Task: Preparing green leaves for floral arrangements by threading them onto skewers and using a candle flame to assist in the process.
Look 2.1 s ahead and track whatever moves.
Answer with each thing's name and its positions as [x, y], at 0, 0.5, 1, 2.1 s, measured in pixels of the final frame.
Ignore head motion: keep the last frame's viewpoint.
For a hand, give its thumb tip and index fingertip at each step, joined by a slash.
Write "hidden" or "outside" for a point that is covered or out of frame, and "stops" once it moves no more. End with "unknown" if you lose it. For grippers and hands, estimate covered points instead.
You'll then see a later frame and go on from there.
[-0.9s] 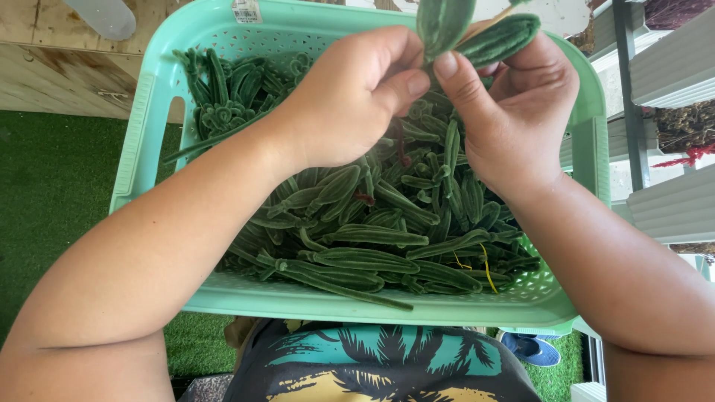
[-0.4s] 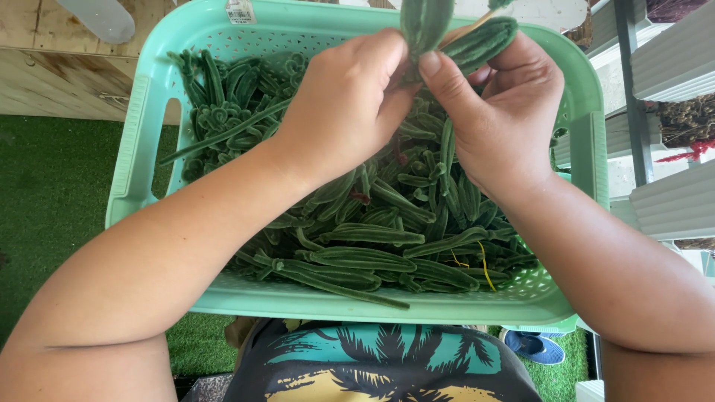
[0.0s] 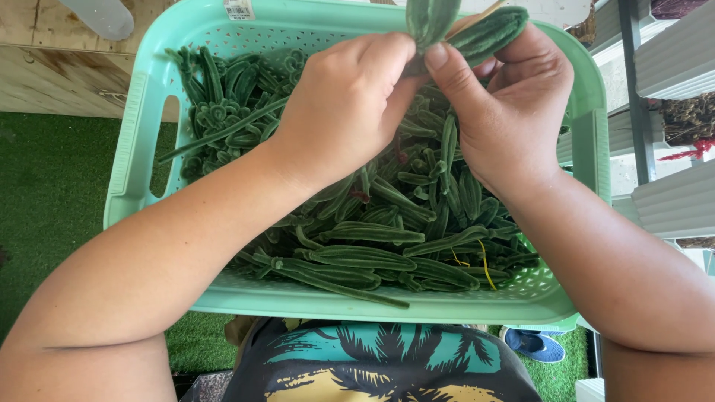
left hand: [418, 71]/[395, 76] [431, 96]/[389, 99] [413, 85]/[424, 89] [408, 89]/[377, 96]

